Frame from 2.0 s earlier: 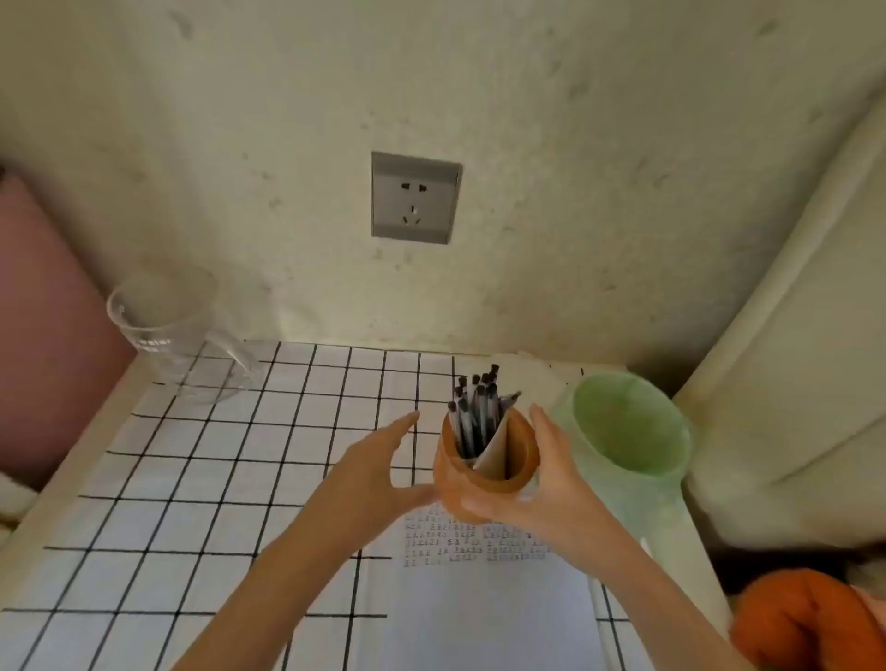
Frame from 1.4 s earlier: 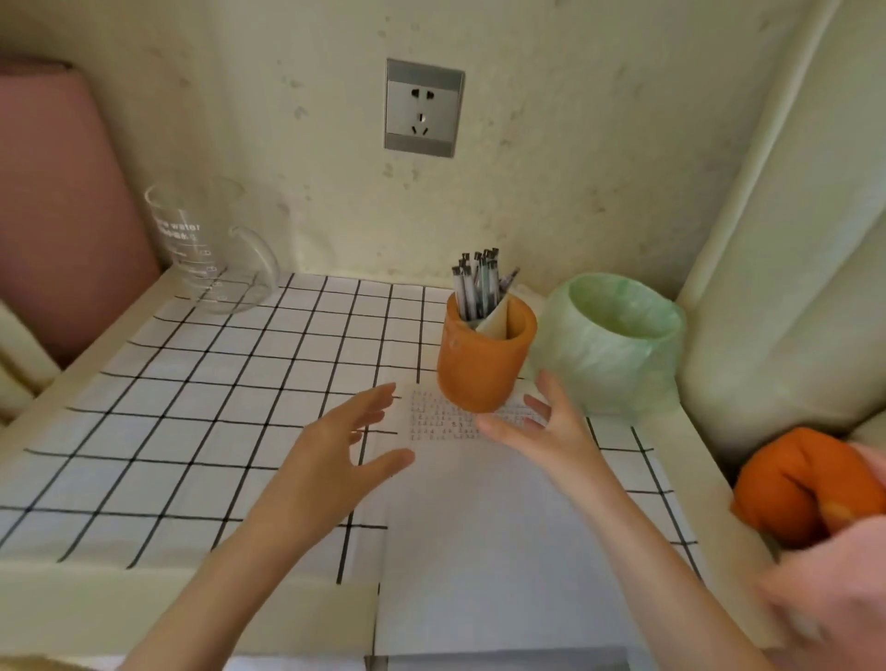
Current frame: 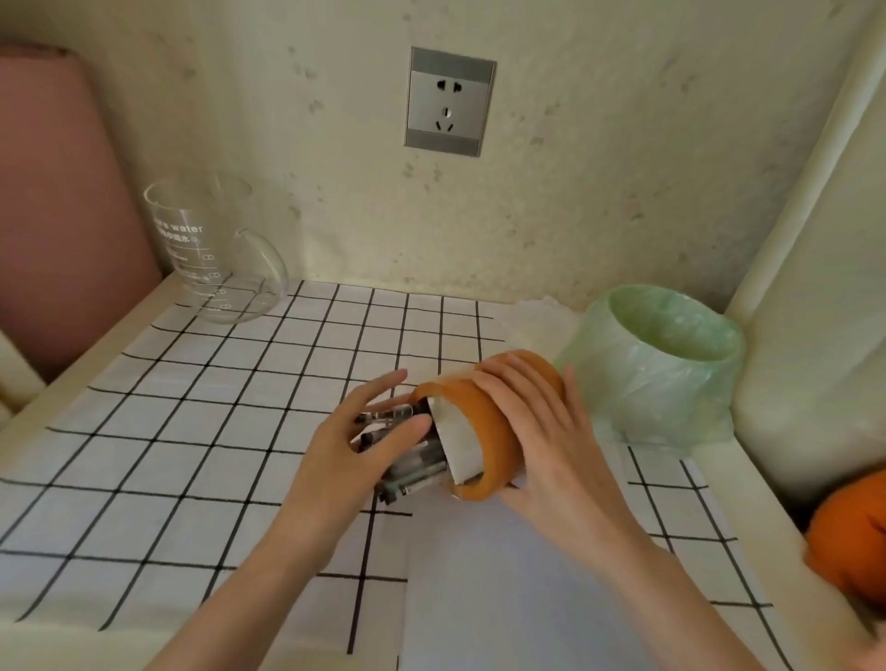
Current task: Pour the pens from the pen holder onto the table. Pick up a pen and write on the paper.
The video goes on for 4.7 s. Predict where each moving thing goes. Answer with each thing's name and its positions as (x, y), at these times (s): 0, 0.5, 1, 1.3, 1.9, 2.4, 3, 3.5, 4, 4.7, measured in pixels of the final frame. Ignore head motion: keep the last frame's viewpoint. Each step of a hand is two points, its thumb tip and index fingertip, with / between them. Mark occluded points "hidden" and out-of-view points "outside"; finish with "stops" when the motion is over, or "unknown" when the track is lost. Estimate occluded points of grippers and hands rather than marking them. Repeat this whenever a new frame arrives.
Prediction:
orange pen holder: (487, 422) (498, 404) (491, 403) (496, 398) (486, 404) (509, 370) (505, 361) stops
bunch of black pens: (404, 451) (417, 452) (410, 457) (399, 451) (371, 465) (350, 470) (343, 477) (339, 480) (335, 487) (324, 471)
left hand: (429, 420)/(412, 368) (384, 430)/(382, 406) (417, 469)/(409, 409) (396, 461)/(392, 412) (452, 521)/(393, 397) (400, 510)/(384, 436) (429, 479)/(381, 383) (435, 484)/(411, 396) (436, 504)/(417, 448) (429, 496)/(430, 426)
right hand: (457, 478)/(474, 365) (489, 463)/(479, 359) (487, 460)/(474, 359) (483, 456)/(483, 350) (481, 456)/(474, 354) (485, 428)/(535, 318) (469, 388)/(529, 311) (506, 441)/(504, 408) (475, 498)/(477, 434) (491, 512)/(493, 490)

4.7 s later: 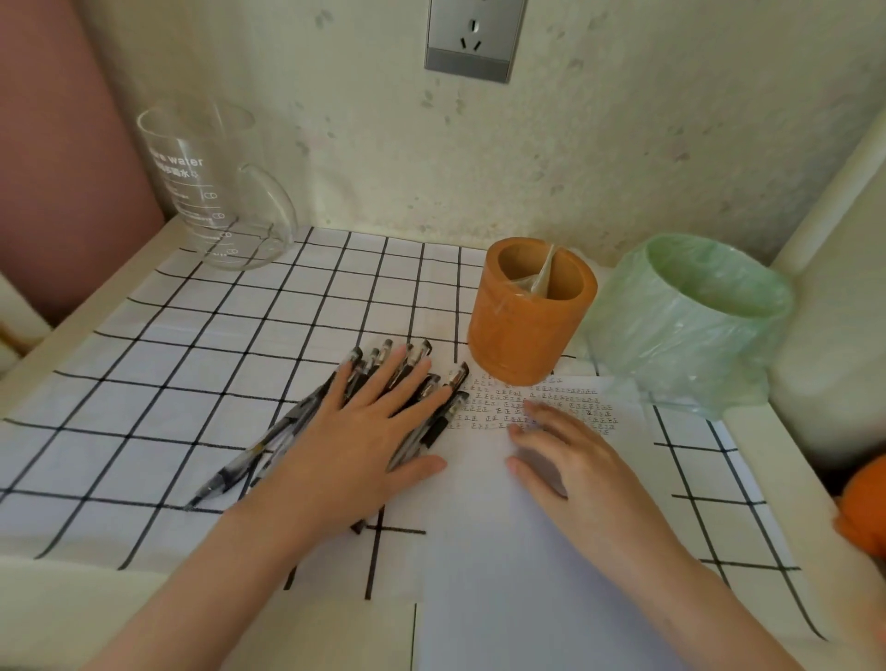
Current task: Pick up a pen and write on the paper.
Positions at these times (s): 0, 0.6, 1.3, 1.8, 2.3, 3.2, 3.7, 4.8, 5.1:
bunch of black pens: (339, 422) (320, 421) (304, 415) (315, 426) stops
black gel pen with greenish barrel: hidden hidden hidden (410, 432) (483, 476) (576, 465) (688, 398) (561, 407) (564, 413)
left hand: (448, 450)/(448, 380) (424, 440)/(415, 405) (396, 425)/(387, 392) (405, 439)/(386, 438) (499, 454)/(486, 467) (531, 494)/(543, 507) (491, 499)/(506, 481) (436, 543)/(494, 519) (441, 540)/(495, 518)
right hand: (510, 469)/(512, 447) (515, 468)/(510, 438) (518, 441)/(506, 421) (508, 457)/(487, 450) (480, 453)/(458, 391) (520, 471)/(543, 490) (654, 369)/(608, 361) (476, 390)/(497, 428) (493, 399)/(514, 443)

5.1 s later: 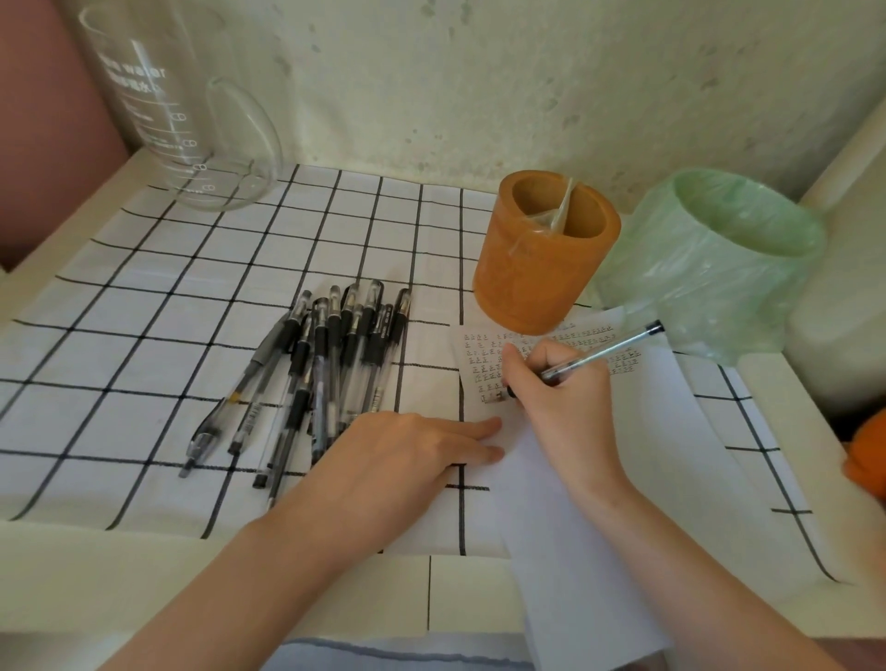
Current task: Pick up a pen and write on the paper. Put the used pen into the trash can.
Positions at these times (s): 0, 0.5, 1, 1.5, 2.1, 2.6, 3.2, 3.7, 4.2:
black gel pen with greenish barrel: (581, 361) (582, 360) (581, 361) (582, 359) (578, 360) (580, 358) (581, 362) (623, 363) (580, 361)
left hand: (452, 492)/(509, 469) (457, 475)/(506, 460) (462, 468)/(508, 458) (460, 482)/(508, 463) (463, 467)/(507, 456) (459, 470)/(508, 457) (472, 456)/(519, 445) (484, 429)/(515, 415) (464, 401)/(472, 312)
right hand: (505, 348)/(527, 393) (510, 355)/(532, 394) (511, 359)/(536, 397) (511, 361)/(538, 395) (505, 363)/(532, 397) (511, 364)/(542, 394) (507, 360)/(537, 397) (547, 316)/(547, 362) (519, 332)/(559, 368)

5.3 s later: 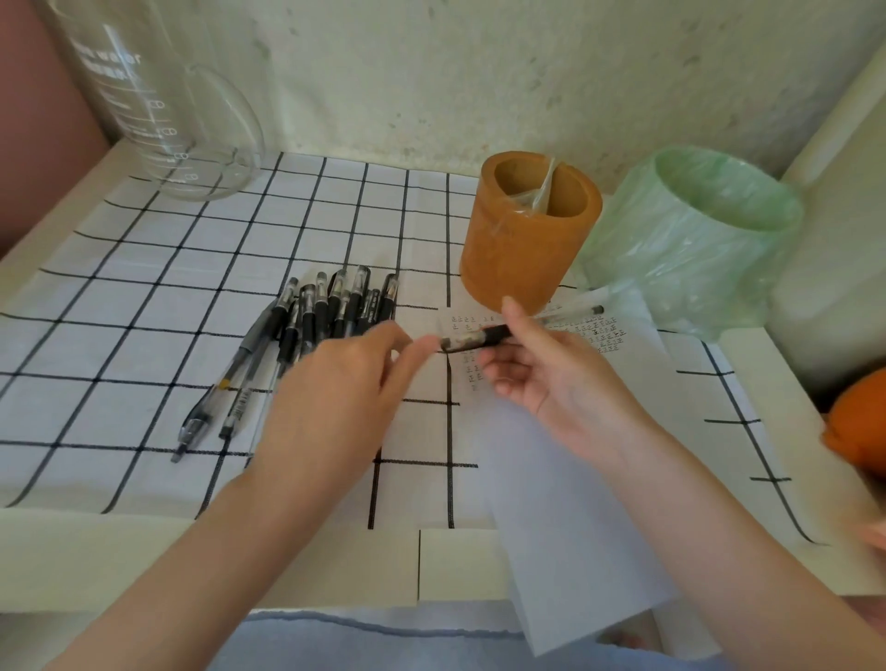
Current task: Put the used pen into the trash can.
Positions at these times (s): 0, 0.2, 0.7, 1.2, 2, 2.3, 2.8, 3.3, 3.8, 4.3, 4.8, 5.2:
black gel pen with greenish barrel: (522, 327) (503, 317) stops
black gel pen with labeled barrel: hidden hidden (379, 349) (463, 386) (521, 340) (592, 316) (562, 328) stops
left hand: (438, 340)/(417, 360) (380, 341)/(351, 338) (395, 348)/(359, 354) (482, 344)/(464, 393) (485, 366)/(485, 368) (478, 400)/(464, 362) (497, 442)/(504, 382) (491, 440)/(497, 385) stops
right hand: (499, 303)/(474, 336) (519, 300)/(490, 330) (499, 330)/(472, 343) (463, 355)/(445, 322) (467, 338)/(496, 363) (538, 301)/(536, 314) (478, 322)/(500, 357) (501, 330)/(528, 365) (499, 331)/(526, 367) (498, 336)/(530, 367) stops

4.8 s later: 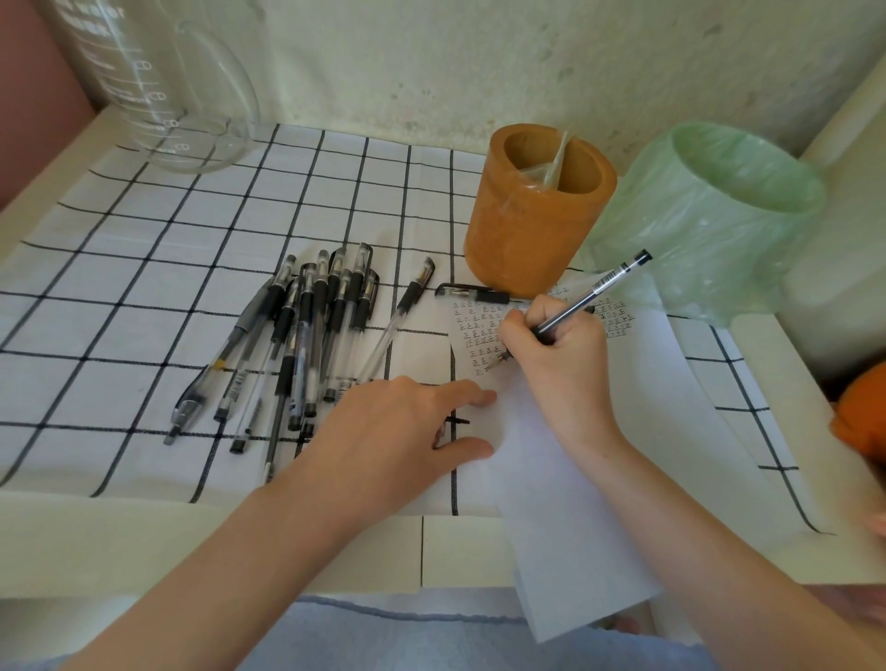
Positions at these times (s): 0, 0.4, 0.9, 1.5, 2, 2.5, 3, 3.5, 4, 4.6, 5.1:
black gel pen with labeled barrel: (576, 306) (572, 307) (572, 302) (568, 300) (519, 320) (527, 312) (500, 305) stops
black gel pen with clear barrel: (393, 322) (393, 322) (393, 322) (393, 322) (393, 322) (393, 322) (395, 319) (473, 316) (541, 292) (546, 298) (612, 316)
left hand: (497, 427)/(503, 372) (497, 427)/(503, 372) (496, 432)/(502, 377) (463, 356)/(460, 272) (463, 359)/(458, 384) (471, 328)/(443, 334) (395, 329)/(367, 338) (481, 335)/(468, 367) (483, 342)/(507, 331) (499, 354)/(499, 345) (510, 446)/(517, 369)
right hand: (509, 316)/(540, 351) (505, 322)/(540, 351) (507, 323)/(536, 350) (507, 281)/(505, 323) (475, 335)/(474, 345) (492, 299)/(477, 327) (524, 307)/(496, 317) (475, 326)/(456, 275) (488, 301)/(487, 311) (513, 287)/(511, 305) (539, 292)/(531, 320)

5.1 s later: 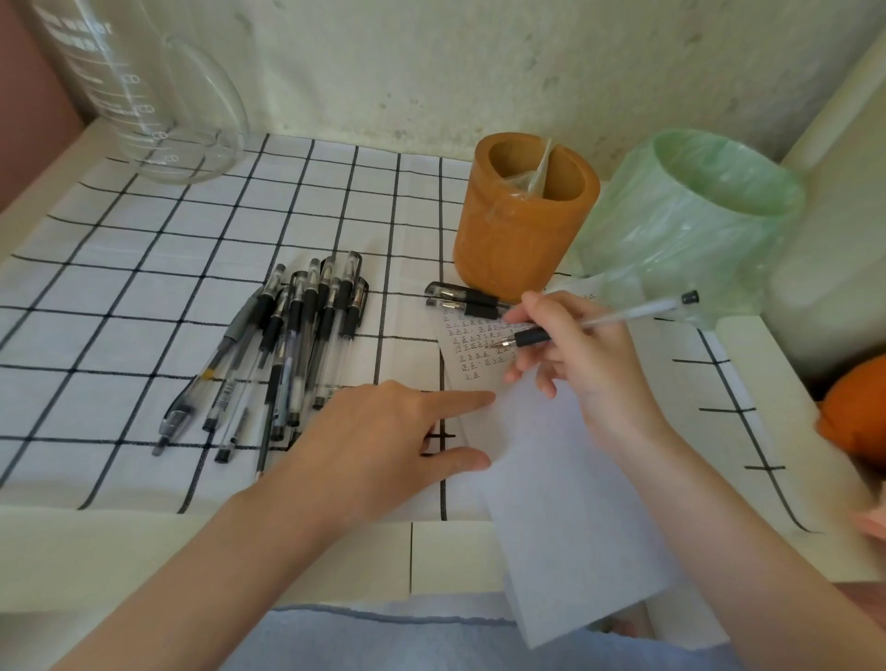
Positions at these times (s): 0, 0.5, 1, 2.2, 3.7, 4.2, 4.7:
black gel pen with clear barrel: (595, 321) (577, 320) (571, 319) (570, 320) (559, 331) (536, 313) (528, 318)
left hand: (498, 451)/(504, 374) (495, 445)/(501, 372) (493, 442)/(499, 370) (491, 442)/(498, 370) (467, 376)/(469, 271) (482, 381)/(486, 292) (485, 364)/(453, 402)
right hand: (525, 298)/(517, 325) (501, 319)/(507, 355) (499, 325)/(508, 360) (497, 327)/(508, 364) (482, 321)/(521, 348) (501, 309)/(481, 333) (497, 324)/(499, 331)

